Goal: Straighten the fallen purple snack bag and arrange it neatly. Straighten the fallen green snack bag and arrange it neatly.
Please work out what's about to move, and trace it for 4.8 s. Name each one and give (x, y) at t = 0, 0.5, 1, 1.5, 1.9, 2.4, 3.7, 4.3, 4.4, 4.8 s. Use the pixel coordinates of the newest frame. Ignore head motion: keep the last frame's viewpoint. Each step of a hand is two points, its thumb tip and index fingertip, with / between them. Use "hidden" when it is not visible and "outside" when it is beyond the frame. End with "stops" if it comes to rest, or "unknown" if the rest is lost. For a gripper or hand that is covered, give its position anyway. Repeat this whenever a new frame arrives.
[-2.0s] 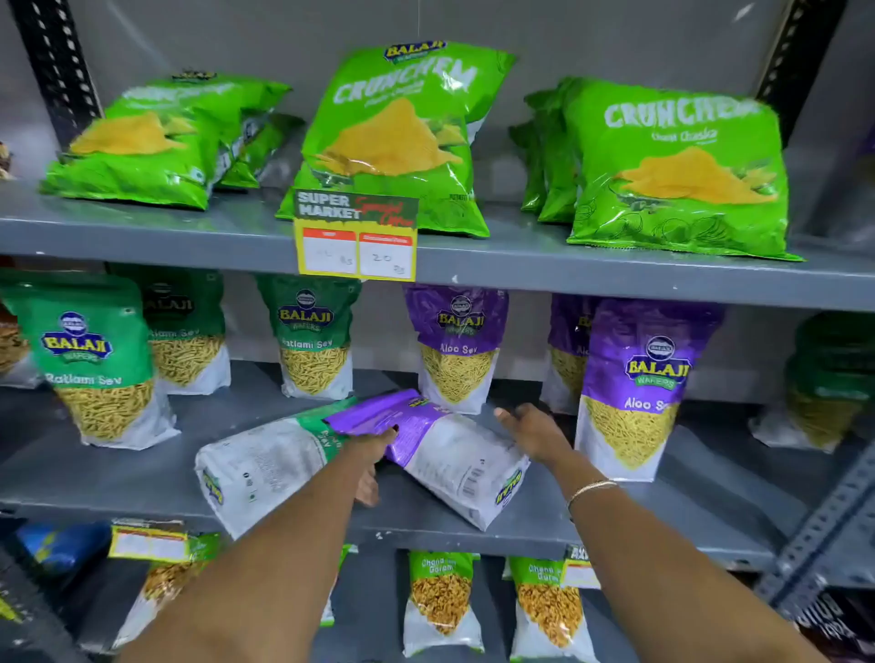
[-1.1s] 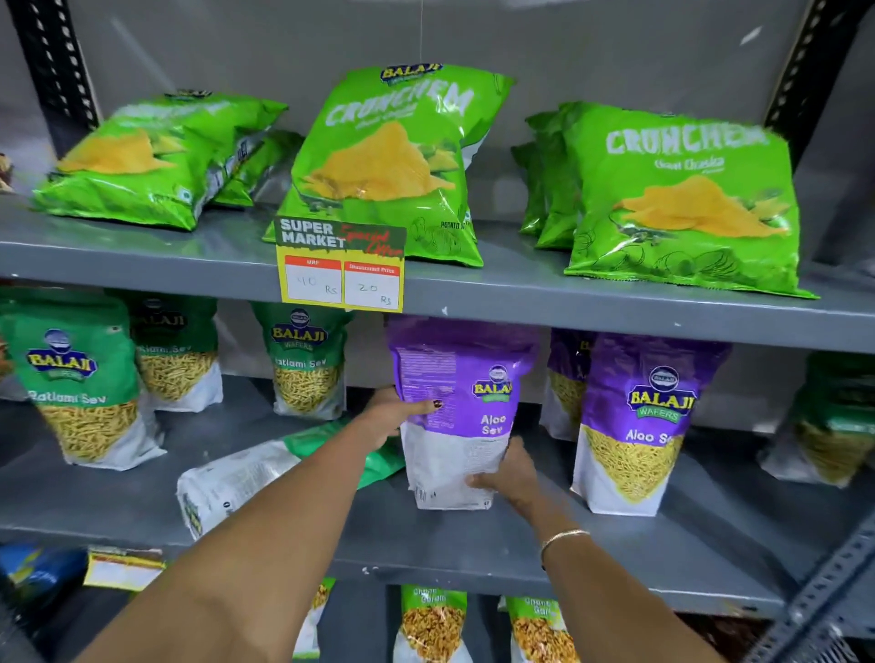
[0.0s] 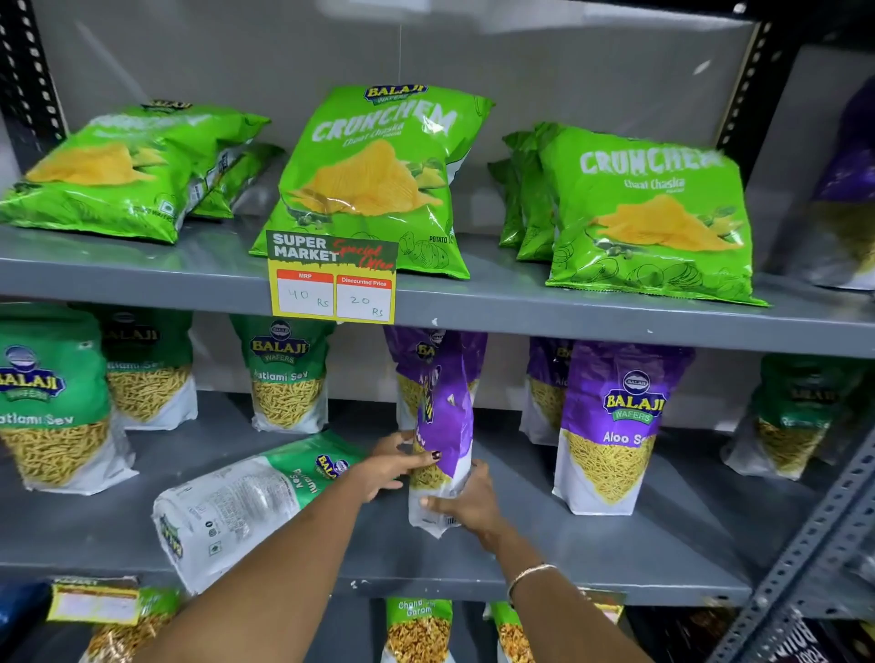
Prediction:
purple Aloo Sev snack bag: (443, 427) (456, 424) (449, 423) (463, 423) stops
green Ratlami Sev snack bag: (257, 503) (257, 503) (257, 503) (251, 506) (220, 506) (220, 427) (225, 411) (252, 410) stops
left hand: (435, 458)/(421, 437) (426, 468)/(413, 443) (446, 474)/(402, 447) (248, 461)/(247, 471) (212, 482)/(206, 500) (195, 477)/(201, 456) (213, 479)/(225, 466) (230, 464)/(226, 430) (238, 465)/(235, 436) (245, 469)/(225, 451)
right hand: (416, 504)/(457, 470) (475, 493)/(482, 454) (463, 494)/(460, 454) (403, 507)/(407, 518) (295, 481)/(289, 497) (278, 400)/(292, 405) (209, 504)/(267, 470) (267, 488)/(300, 438) (267, 487)/(297, 436) (263, 481)/(292, 434)

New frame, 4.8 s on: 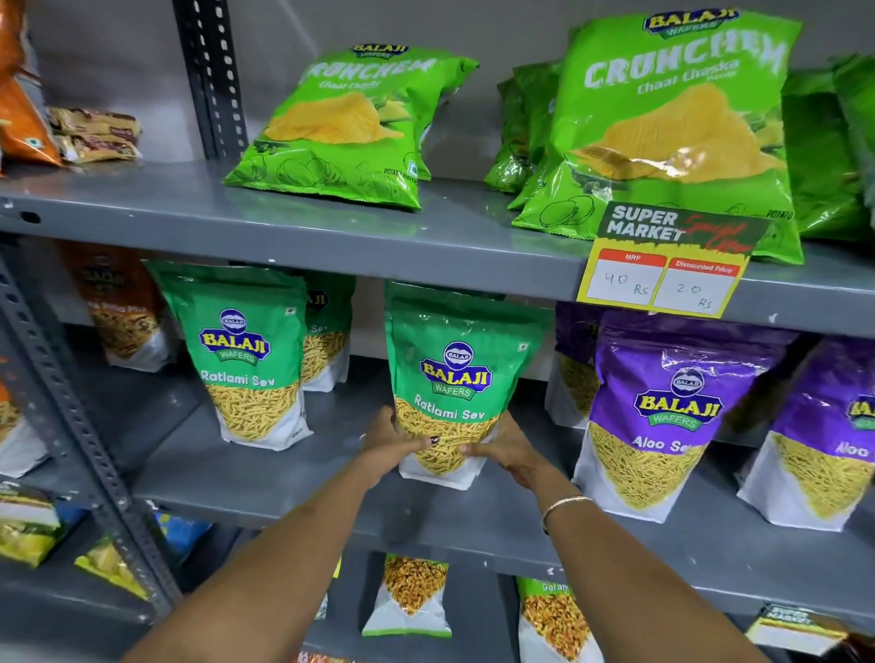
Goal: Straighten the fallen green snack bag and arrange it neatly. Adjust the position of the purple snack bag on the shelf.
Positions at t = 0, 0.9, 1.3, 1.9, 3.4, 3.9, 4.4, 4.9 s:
purple Aloo Sev snack bag: (664, 416) (664, 416) (664, 416) (664, 416) (664, 416) (664, 416) (657, 417) (687, 443)
green Ratlami Sev snack bag: (454, 383) (445, 384) (445, 384) (445, 384) (450, 427) (452, 426) (426, 427) (426, 427)
green Ratlami Sev snack bag: (241, 353) (258, 354) (239, 388) (240, 397) (218, 410) stops
left hand: (432, 443)/(402, 421) (232, 412)/(223, 393) (202, 452)/(198, 429) (191, 475)/(193, 448) (415, 492)/(387, 494) (412, 515)/(386, 488) (607, 506)/(569, 484) (636, 510)/(632, 500)
right hand: (455, 458)/(466, 410) (251, 419)/(296, 397) (226, 462)/(280, 432) (220, 475)/(284, 438) (454, 509)/(477, 460) (456, 511)/(495, 467) (647, 493)/(678, 479) (678, 518)/(673, 476)

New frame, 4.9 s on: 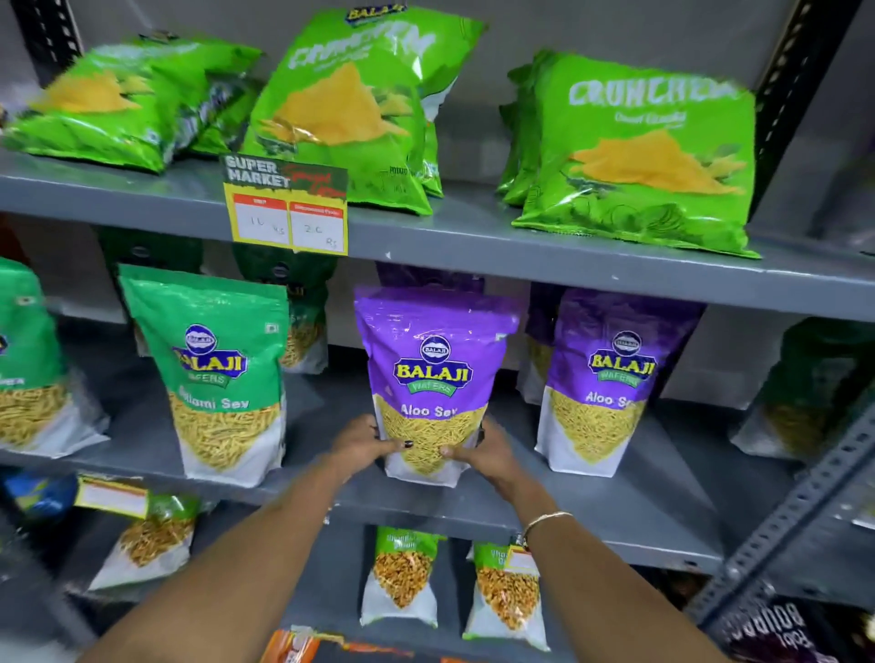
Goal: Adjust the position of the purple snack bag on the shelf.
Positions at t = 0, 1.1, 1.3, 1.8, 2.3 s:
purple Aloo Sev snack bag: (607, 383) (607, 383) (607, 383) (592, 385) (615, 423)
left hand: (404, 450)/(395, 439) (463, 520)/(429, 533) (559, 454)/(527, 418) (584, 445)/(565, 413) (603, 490)/(567, 455)
right hand: (439, 456)/(454, 424) (542, 461)/(584, 448) (594, 442)/(637, 431) (610, 453)/(611, 418) (644, 506)/(656, 474)

